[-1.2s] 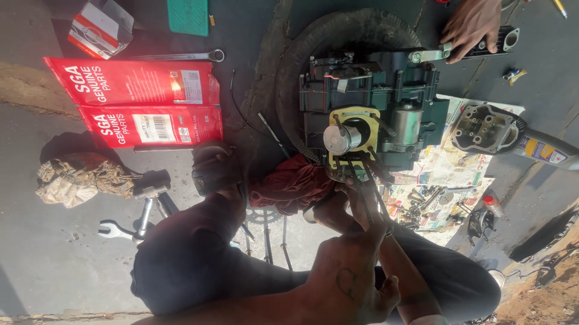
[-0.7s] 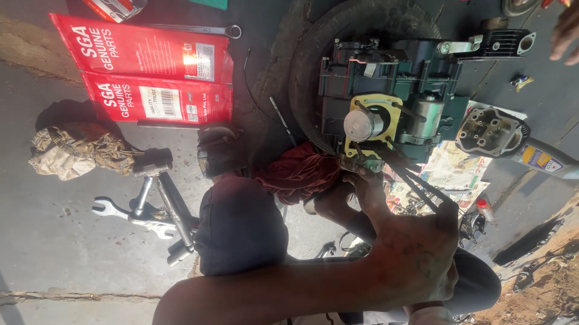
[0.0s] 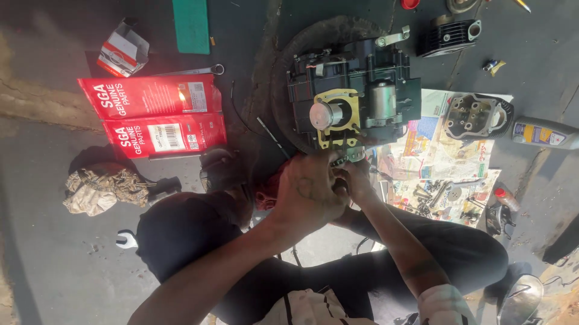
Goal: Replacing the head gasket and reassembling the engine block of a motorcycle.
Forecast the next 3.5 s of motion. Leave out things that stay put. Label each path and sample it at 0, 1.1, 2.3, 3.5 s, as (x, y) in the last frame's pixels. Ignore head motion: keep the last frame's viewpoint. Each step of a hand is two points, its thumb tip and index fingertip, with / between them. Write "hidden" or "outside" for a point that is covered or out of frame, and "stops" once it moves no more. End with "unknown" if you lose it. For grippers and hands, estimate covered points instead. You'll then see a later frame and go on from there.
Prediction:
red cloth rag: (271, 190) (303, 174) (289, 166) (291, 165)
left hand: (338, 186)/(341, 165) (290, 149)/(278, 132) (291, 149)/(278, 150) (279, 135)/(300, 131)
right hand: (347, 162)/(340, 159) (304, 167)/(304, 162) (290, 166)/(291, 153) (308, 143)/(294, 139)

